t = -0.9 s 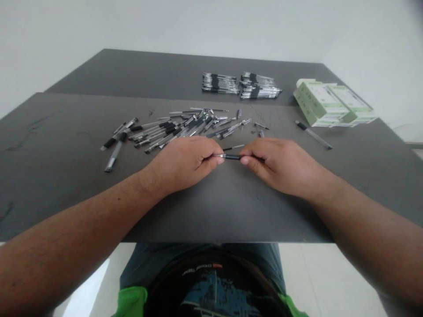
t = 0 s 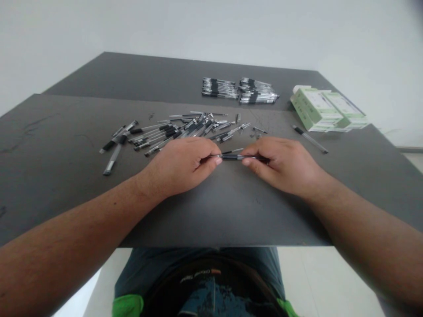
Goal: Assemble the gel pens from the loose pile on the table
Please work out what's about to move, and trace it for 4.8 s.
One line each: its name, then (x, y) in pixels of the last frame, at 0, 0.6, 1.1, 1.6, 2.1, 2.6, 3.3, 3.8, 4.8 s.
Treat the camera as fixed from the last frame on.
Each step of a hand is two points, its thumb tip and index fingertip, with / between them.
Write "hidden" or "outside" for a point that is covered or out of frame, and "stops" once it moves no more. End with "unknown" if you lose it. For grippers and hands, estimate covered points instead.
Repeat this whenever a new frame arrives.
right hand: (246, 160)/(242, 160) (247, 159)/(243, 158) (247, 159)/(242, 160) (245, 160)/(242, 157) (243, 161)/(240, 161) (243, 162)/(241, 162) (243, 165)/(238, 164) stops

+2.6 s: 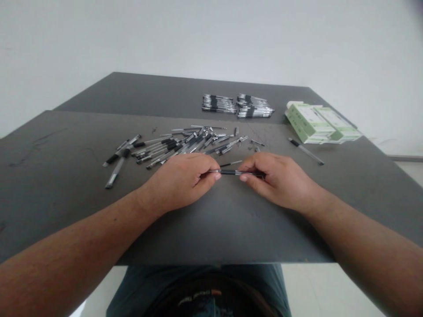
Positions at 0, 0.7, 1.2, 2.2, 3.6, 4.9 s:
gel pen with black grip and silver tip: (241, 173) (242, 175) (243, 177) (242, 176) (267, 135) (261, 143)
left hand: (216, 174)/(216, 174) (219, 176)/(218, 177) (220, 177)/(219, 178) (219, 178)/(218, 179) (226, 148)/(224, 147) (227, 155)/(224, 149)
right hand: (243, 175)/(240, 174) (243, 178)/(238, 177) (241, 180)/(239, 177) (242, 179)/(238, 178) (264, 134)/(263, 137) (257, 144)/(258, 142)

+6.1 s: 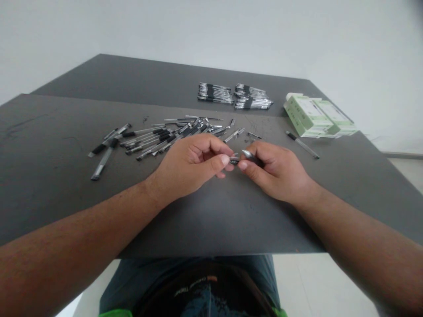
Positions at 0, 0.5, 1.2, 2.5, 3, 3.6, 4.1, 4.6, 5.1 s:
left hand: (232, 161)/(229, 159) (234, 159)/(230, 162) (233, 163)/(231, 161) (242, 166)/(235, 160) (241, 165)/(214, 168) outside (267, 306)/(218, 275) (228, 160)/(231, 160) (230, 166)/(230, 168)
right hand: (238, 164)/(243, 168) (239, 164)/(245, 169) (241, 164)/(243, 169) (241, 167)/(247, 172) (245, 164)/(254, 170) (243, 164)/(252, 170) (243, 166)/(250, 171) stops

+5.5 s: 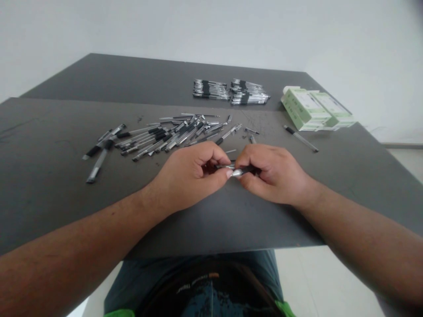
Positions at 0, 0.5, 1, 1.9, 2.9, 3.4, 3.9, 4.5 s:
gel pen with black grip and silver tip: (254, 171) (259, 164) (265, 157) (265, 162) (261, 162) (257, 165) (257, 163) (251, 144)
clear pen cap with black clip: (226, 166) (230, 161) (234, 154) (234, 159) (232, 161) (228, 163) (226, 161) (220, 141)
left hand: (229, 173)/(226, 169) (229, 165)/(231, 163) outside/(245, 311) outside (226, 165)/(230, 166) (223, 167)/(232, 165) (224, 166)/(228, 162) (215, 144)/(213, 142)
right hand: (241, 172)/(240, 175) (240, 166)/(244, 170) (240, 161)/(251, 166) (234, 169)/(246, 170) (236, 166)/(248, 170) (241, 169)/(240, 172) (234, 166)/(241, 170) (251, 144)/(246, 149)

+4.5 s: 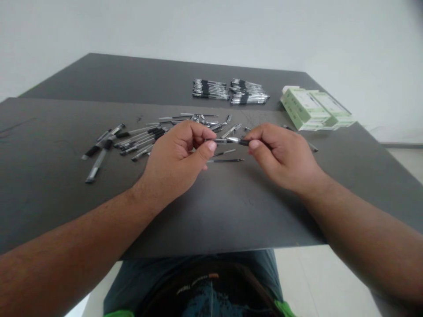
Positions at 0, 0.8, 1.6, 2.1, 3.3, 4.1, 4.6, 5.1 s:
gel pen with black grip and silver tip: (251, 144) (248, 146) (247, 148) (245, 150) (243, 154) (238, 156) (254, 118) hidden
clear pen cap with black clip: (219, 141) (222, 144) (222, 146) (221, 148) (221, 153) (215, 153) (236, 109) hidden
left hand: (215, 144)/(212, 141) (215, 146)/(217, 141) (217, 150)/(220, 144) (217, 150)/(220, 145) (220, 151)/(220, 151) (218, 157)/(224, 152) (230, 166)/(221, 134) (232, 178)/(241, 165)
right hand: (251, 144)/(245, 149) (248, 147)/(243, 149) (247, 150)/(241, 149) (243, 152)/(238, 152) (241, 155)/(238, 158) (239, 156)/(233, 158) (252, 121)/(249, 121) (207, 102)/(210, 98)

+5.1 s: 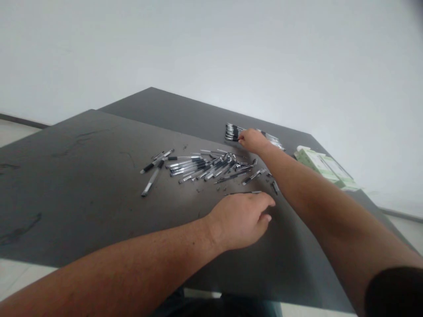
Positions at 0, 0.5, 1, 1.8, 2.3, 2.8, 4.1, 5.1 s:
clear pen barrel with black grip: (252, 177) (252, 177) (252, 177) (255, 171) (307, 167) hidden (272, 198) (287, 191)
left hand: (268, 218)/(274, 207) (268, 217)/(274, 211) (270, 225)/(269, 229) (267, 227)/(266, 231) (245, 185)/(250, 184) (237, 177)/(241, 178) (246, 188)/(245, 188) (252, 181)/(251, 170)
right hand: (237, 143)/(239, 139) (246, 142)/(244, 141) (269, 174)/(263, 172) (255, 172)/(248, 170) (302, 167)/(302, 162) unknown

